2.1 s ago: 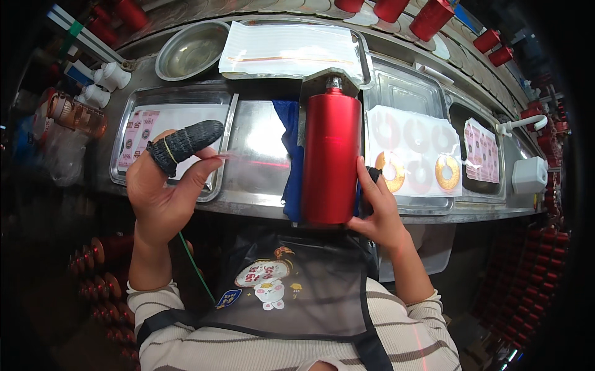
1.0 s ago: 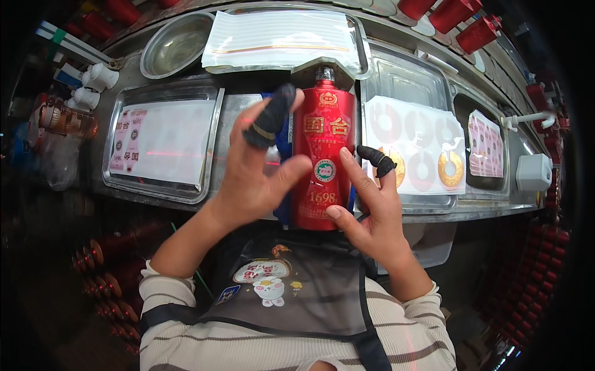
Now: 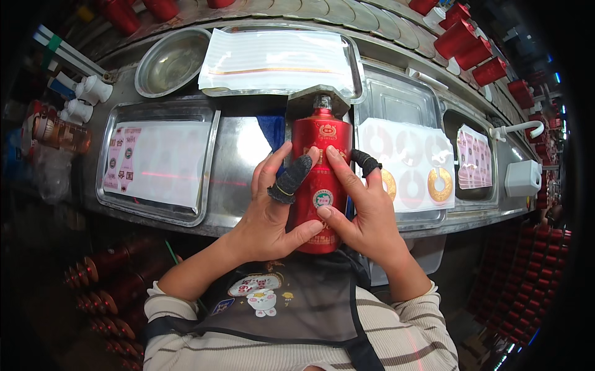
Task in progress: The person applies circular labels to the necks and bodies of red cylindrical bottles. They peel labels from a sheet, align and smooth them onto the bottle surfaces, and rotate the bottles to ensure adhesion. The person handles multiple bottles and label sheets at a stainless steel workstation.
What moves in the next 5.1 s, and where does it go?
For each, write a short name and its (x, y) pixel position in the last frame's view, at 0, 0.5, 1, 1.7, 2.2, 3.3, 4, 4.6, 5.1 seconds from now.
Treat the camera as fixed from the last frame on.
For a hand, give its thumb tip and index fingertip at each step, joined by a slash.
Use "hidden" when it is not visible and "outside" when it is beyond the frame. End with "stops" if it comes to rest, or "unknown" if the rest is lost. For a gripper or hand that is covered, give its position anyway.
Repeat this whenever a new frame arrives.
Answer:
clear label decal with gold lettering: (324, 183) (323, 185) (324, 186) (324, 185) (324, 183) (325, 178) (327, 182) (325, 187) (307, 186)
dark blue squeegee card: hidden hidden hidden hidden hidden (357, 215) (400, 183) (338, 165) (344, 196)
right hand: (323, 211)/(331, 153) (318, 225)/(326, 165) (321, 216)/(331, 152) (323, 212)/(334, 150) (327, 222)/(343, 158) (330, 232)/(337, 167) (406, 171)/(404, 151) (336, 157)/(342, 136) (315, 179)/(320, 170)

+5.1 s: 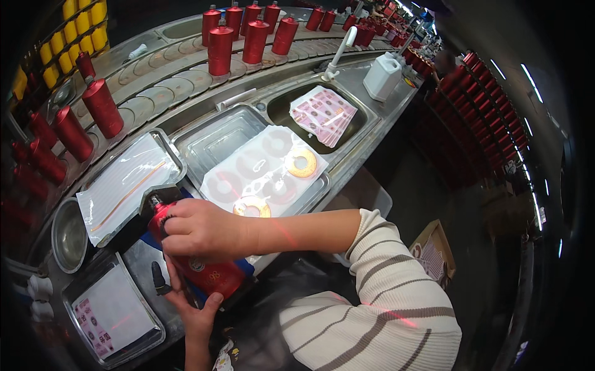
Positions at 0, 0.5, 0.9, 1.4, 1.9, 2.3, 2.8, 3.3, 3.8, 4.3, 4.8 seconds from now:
clear label decal with gold lettering: (195, 260) (182, 237) (191, 248) stops
dark blue squeegee card: (209, 250) (232, 261) (249, 268) (261, 251) (262, 282) (248, 242) (225, 217) (195, 202) (256, 288) (221, 284) (213, 231)
left hand: (219, 296)/(163, 262) (195, 303)/(168, 277) (248, 302)/(224, 280) (234, 302)/(203, 285) (217, 284)/(210, 277) (217, 287)/(198, 264) (182, 245)/(180, 244) (235, 288)/(226, 276) (218, 289)/(201, 270) (199, 289)/(189, 269) (194, 262)/(192, 252)
right hand: (183, 255)/(176, 248) (208, 289)/(203, 285) (239, 264)/(245, 254) (247, 248)/(253, 241) (228, 268)/(240, 255) (228, 226)/(230, 221) (215, 214)/(217, 200) (198, 205)/(188, 192) (266, 288)/(253, 292) (239, 297)/(222, 303) (202, 226)/(205, 210)

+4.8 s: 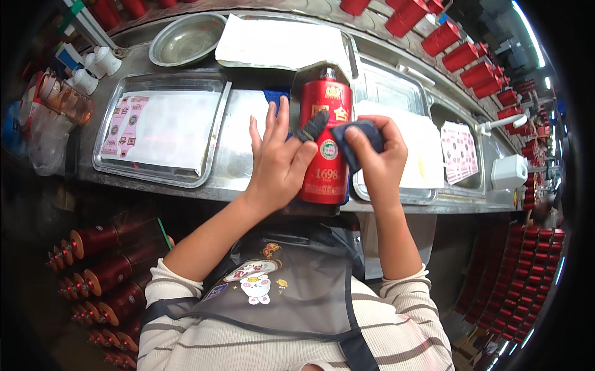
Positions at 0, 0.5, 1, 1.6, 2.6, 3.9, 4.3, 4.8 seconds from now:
dark blue squeegee card: (356, 142) (342, 125) (378, 118) (384, 142) hidden (370, 231) stops
thin gold strip decal: (282, 51) (282, 51) (282, 51) (282, 51) (356, 186) (329, 198) stops
left hand: (316, 148)/(309, 141) (290, 137)/(285, 139) (241, 86)/(245, 89) (222, 52)/(208, 40) (314, 175)/(305, 132) (296, 191)/(285, 160) stops
right hand: (354, 129)/(365, 122) (335, 122)/(344, 109) (365, 109)/(376, 103) (385, 132)/(388, 124) (389, 192)/(391, 196) (356, 195)/(359, 201) (357, 197)/(360, 203) (354, 195)/(354, 201)

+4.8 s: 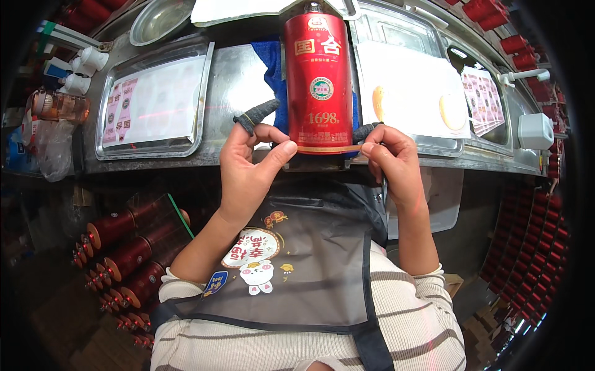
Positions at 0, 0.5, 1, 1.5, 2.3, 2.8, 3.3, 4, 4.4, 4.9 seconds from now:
red cylindrical bottle: (319, 82) (319, 82) (318, 83) (319, 83) (325, 84) (325, 85) (326, 85) (332, 81) (324, 79) (317, 80)
clear label decal with gold lettering: (320, 78) (321, 78) (321, 79) (322, 80) (331, 80) (330, 81) (331, 81) (338, 77) (327, 76) (319, 78)
dark blue squeegee card: (385, 185) (395, 180) hidden hidden (366, 184) hidden hidden (370, 192) hidden hidden
left hand: (291, 145)/(276, 109) (304, 142)/(282, 98) (315, 146)/(287, 99) (316, 146)/(290, 98) (335, 163)/(303, 110) (304, 144)/(294, 105) (304, 146)/(294, 108) (311, 184)/(300, 182) (306, 179)/(289, 175) (305, 178)/(314, 148)
right hand: (365, 145)/(367, 152) (381, 140)/(371, 135) (337, 143)/(354, 122) (337, 143)/(356, 119) (349, 146)/(363, 119) (344, 147)/(361, 121) (343, 146)/(362, 120) (351, 142)/(365, 120) (343, 141)/(355, 119) (347, 148)/(349, 120)

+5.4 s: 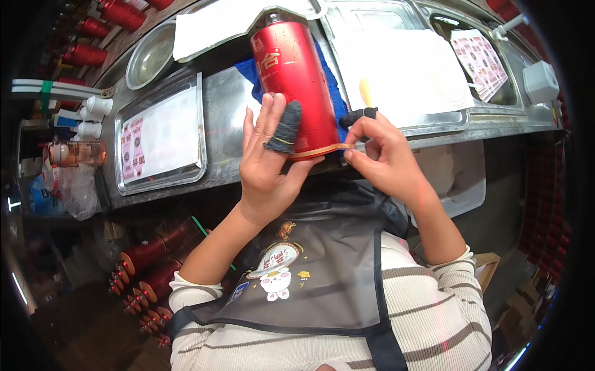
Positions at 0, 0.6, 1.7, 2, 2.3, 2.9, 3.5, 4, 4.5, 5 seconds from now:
dark blue squeegee card: hidden hidden hidden hidden hidden hidden hidden (383, 184) (365, 204) (335, 208)
thin gold strip decal: (321, 151) (331, 149) (328, 152) (323, 153) (320, 152) (334, 150) (321, 157) (323, 154) (311, 158) (324, 156)
left hand: (314, 158)/(302, 116) (305, 176)/(310, 155) (300, 176)/(298, 155) (322, 161)/(325, 150) (310, 162)/(296, 123) (306, 170)/(315, 150) (302, 175)/(290, 150) (319, 166)/(324, 153) (300, 177)/(285, 148) (299, 178)/(295, 156)
right hand: (351, 154)/(355, 147) (357, 141)/(365, 143) (357, 144)/(363, 147) (355, 141)/(359, 145) (350, 144)/(354, 148) (353, 140)/(356, 145) (349, 148)/(352, 151) (350, 143)/(352, 147) (334, 149)/(348, 141) (307, 157)/(339, 131)

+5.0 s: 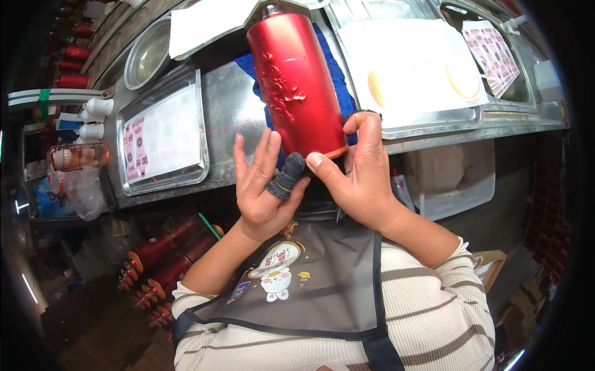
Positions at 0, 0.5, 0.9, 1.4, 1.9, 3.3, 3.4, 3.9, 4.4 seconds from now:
dark blue squeegee card: (340, 211) (341, 215) (345, 215) (349, 214) (354, 213) (378, 184) (376, 182) (370, 194) (367, 201)
thin gold strip decal: (328, 156) (321, 161) (321, 160) (325, 158) (322, 157) (313, 160) (314, 159) (321, 151) (323, 149)
left hand: (303, 178)/(298, 157) (292, 186)/(283, 167) (291, 184)/(283, 166) (292, 183)/(292, 161) (298, 180)/(302, 159) (322, 164)/(261, 114) (318, 162)/(261, 114) (307, 148)/(271, 108) (286, 147)/(263, 110)
right hand: (310, 159)/(344, 130) (307, 164)/(340, 127) (309, 165)/(339, 126) (314, 164)/(340, 127) (330, 155)/(339, 129) (357, 177)/(351, 163) (357, 176)/(352, 161) (352, 182)/(344, 173) (339, 175)/(332, 164)

